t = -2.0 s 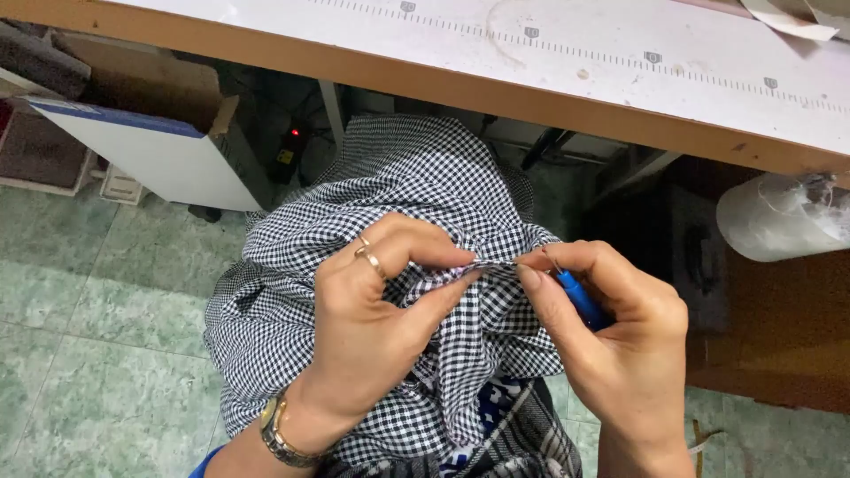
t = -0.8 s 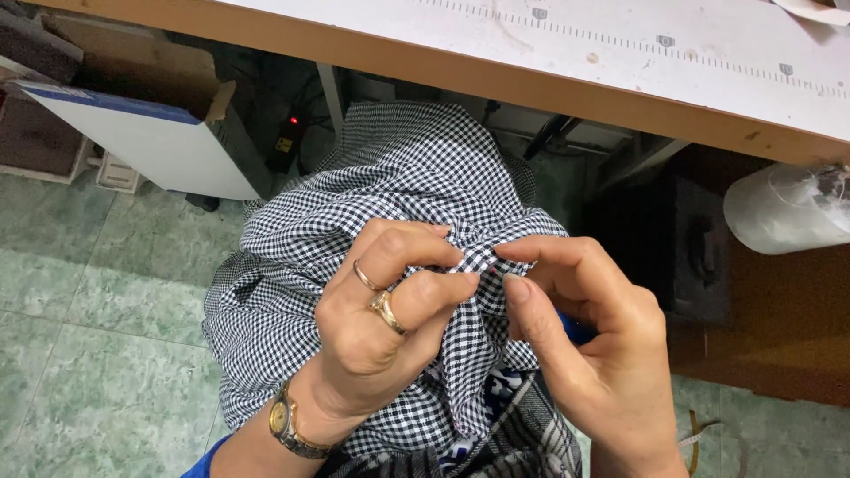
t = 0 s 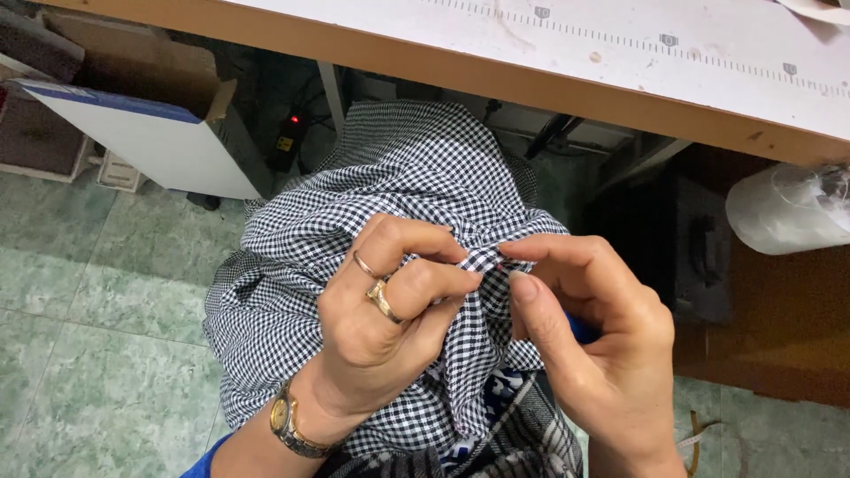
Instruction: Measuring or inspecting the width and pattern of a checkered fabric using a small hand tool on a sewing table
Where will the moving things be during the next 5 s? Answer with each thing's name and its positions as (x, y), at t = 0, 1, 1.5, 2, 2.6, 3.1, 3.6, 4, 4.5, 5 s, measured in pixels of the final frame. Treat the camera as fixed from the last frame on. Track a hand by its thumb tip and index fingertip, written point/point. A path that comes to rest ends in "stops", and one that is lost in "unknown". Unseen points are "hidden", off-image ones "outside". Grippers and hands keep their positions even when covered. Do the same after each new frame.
blue-handled seam ripper: (575, 324) (564, 302) (568, 308) (539, 297) (632, 274) (533, 282) (634, 284) (556, 296) (624, 293) (673, 243)
left hand: (465, 263)/(469, 282) (462, 273)/(476, 266) (458, 276)/(478, 282) (447, 255)/(458, 264) (430, 260)/(427, 269) (455, 263)/(434, 277) (441, 266)/(439, 268) (456, 261)/(448, 269) (454, 261)/(443, 277) (444, 254)/(430, 281)
right hand: (518, 278)/(509, 254) (498, 289)/(510, 281) (502, 312)/(509, 307) (490, 282)/(490, 293) (587, 243)/(563, 288) (464, 277)/(462, 230) (546, 265)/(554, 270) (489, 292)/(492, 246) (547, 281)/(559, 285) (627, 217)/(634, 237)

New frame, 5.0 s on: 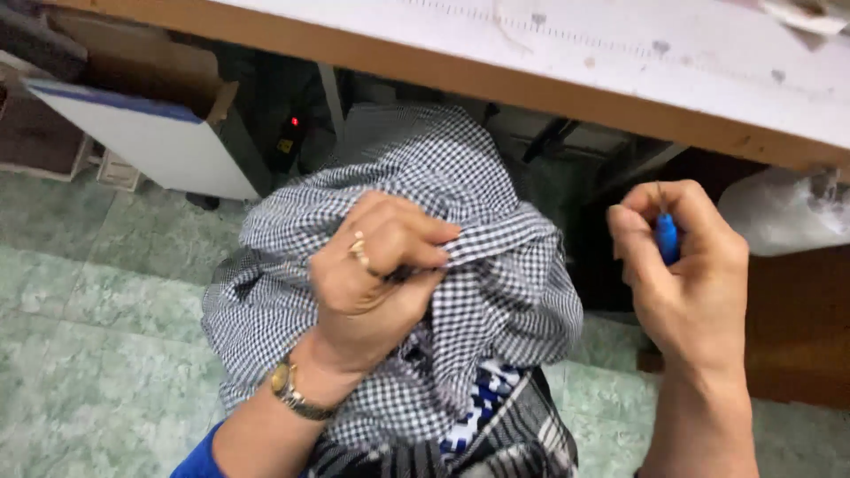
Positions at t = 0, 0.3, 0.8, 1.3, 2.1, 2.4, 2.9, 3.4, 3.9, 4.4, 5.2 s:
blue-handled seam ripper: (665, 236) (535, 287) (572, 297) (526, 297) (556, 319) (555, 325) (552, 328) (548, 328) (548, 329) (547, 330) (534, 327)
left hand: (446, 243)/(433, 268) (465, 251)/(458, 268) (447, 252)/(449, 254) (456, 261)/(452, 270) (460, 256)/(451, 268) (456, 251)/(451, 269) (455, 251)/(443, 270) (468, 261)/(442, 273) stops
right hand: (621, 211)/(629, 230) (483, 273)/(490, 265) (506, 286)/(521, 255) (483, 281)/(495, 278) (507, 294)/(490, 266) (503, 295)/(486, 270) (501, 294)/(484, 269) (500, 291)/(486, 267) (498, 295)/(486, 267) (496, 294)/(484, 266) (489, 293)/(483, 266)

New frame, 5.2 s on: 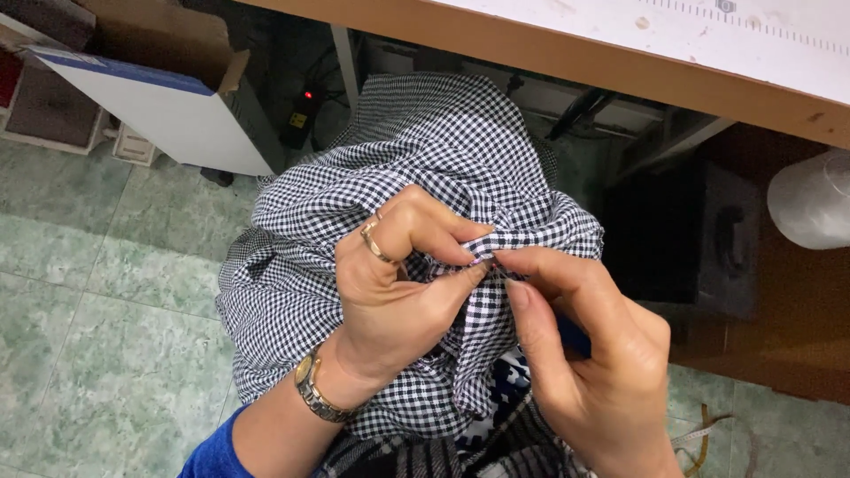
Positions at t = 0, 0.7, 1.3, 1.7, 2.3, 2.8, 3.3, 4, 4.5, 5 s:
blue-handled seam ripper: (570, 331) (567, 323) (563, 316) (564, 313) (565, 316) hidden hidden (588, 292) (604, 282) (608, 331)
left hand: (492, 248)/(462, 265) (492, 255)/(461, 266) (499, 260)/(465, 268) (497, 254)/(468, 268) (496, 258)/(471, 268) (495, 252)/(472, 272) (496, 248)/(480, 279) (498, 255)/(486, 253) (506, 258)/(508, 258) (503, 255)/(501, 268)
right hand: (519, 290)/(513, 260) (513, 289)/(513, 265) (502, 286)/(511, 273) (507, 282)/(513, 267) (504, 285)/(518, 280) (522, 273)/(500, 247) (548, 251)/(508, 262) (529, 272)/(540, 252) (555, 253)/(559, 249) (555, 290)/(541, 263)

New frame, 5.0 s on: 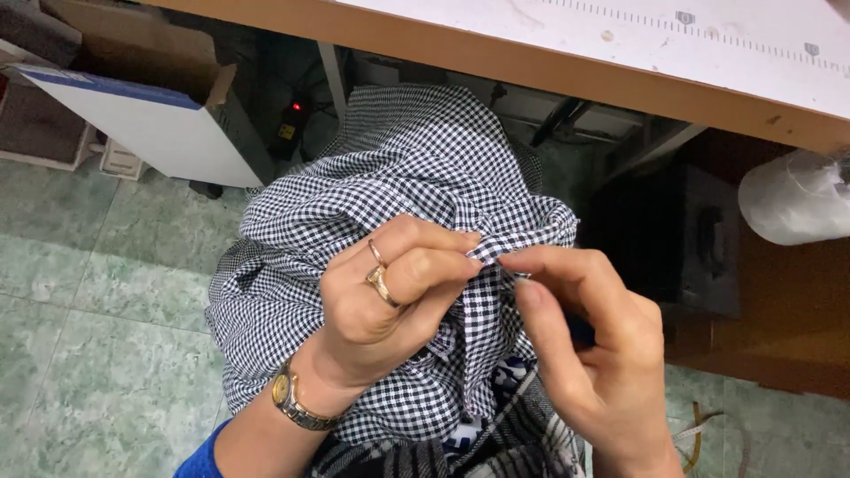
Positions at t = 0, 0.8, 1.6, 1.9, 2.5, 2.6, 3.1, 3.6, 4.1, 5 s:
blue-handled seam ripper: (576, 325) (573, 326) (576, 325) (573, 322) (572, 322) (571, 322) (572, 324) (568, 321) (579, 325) (574, 277)
left hand: (476, 256)/(473, 269) (479, 261)/(469, 273) (482, 258)/(467, 273) (481, 260)/(467, 271) (480, 262)/(467, 273) (480, 262)/(466, 273) (482, 261)/(468, 272) (476, 260)/(466, 272) (481, 263)/(467, 274) (488, 254)/(498, 248)
right hand: (527, 288)/(513, 263) (520, 292)/(514, 270) (525, 289)/(521, 272) (523, 288)/(518, 271) (522, 288)/(517, 271) (520, 286)/(516, 269) (521, 288)/(515, 275) (518, 288)/(512, 274) (528, 282)/(526, 267) (524, 252)/(527, 256)

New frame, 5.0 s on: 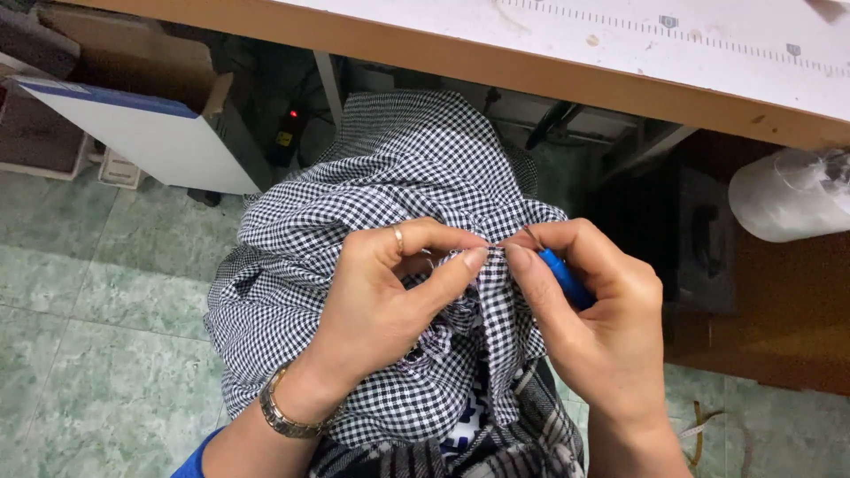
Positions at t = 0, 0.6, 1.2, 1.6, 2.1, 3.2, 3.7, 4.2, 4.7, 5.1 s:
blue-handled seam ripper: (563, 276) (598, 258) (582, 318) (578, 317) (571, 315) (575, 321) (585, 327) (581, 329) (572, 331) (570, 326)
right hand: (514, 253)/(517, 257) (554, 230)/(557, 234) (531, 272)/(510, 252) (524, 273)/(503, 251) (520, 269)/(507, 244) (522, 274)/(508, 249) (533, 277)/(513, 252) (527, 276)/(509, 250) (517, 275)/(508, 250) (520, 275)/(517, 255)

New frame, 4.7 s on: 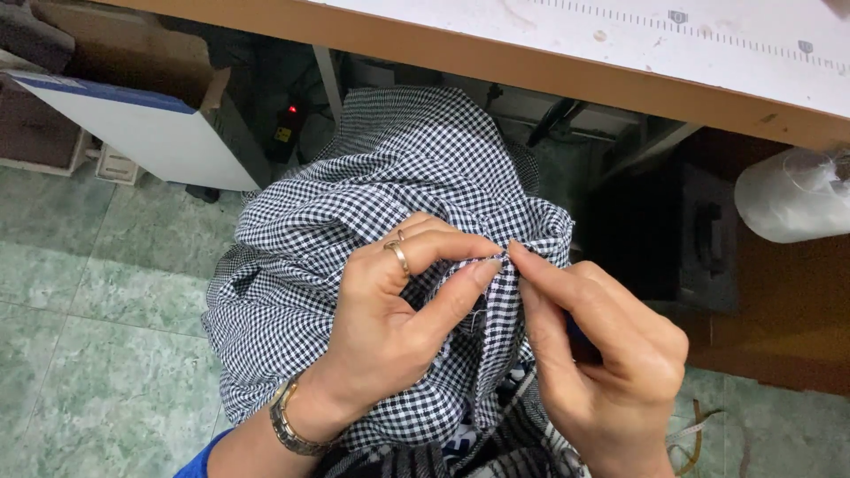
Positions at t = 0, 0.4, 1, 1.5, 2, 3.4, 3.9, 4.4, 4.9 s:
blue-handled seam ripper: (580, 339) (577, 332) (581, 329) (584, 331) (583, 329) (603, 285) (659, 255) (614, 343) (605, 336)
right hand: (522, 279)/(514, 254) (525, 279)/(523, 258) (536, 279)/(519, 254) (533, 283)/(515, 250) (532, 278)/(516, 252) (563, 256)/(558, 247) (621, 216)/(617, 230) (545, 283)/(522, 259) (534, 281)/(516, 258)

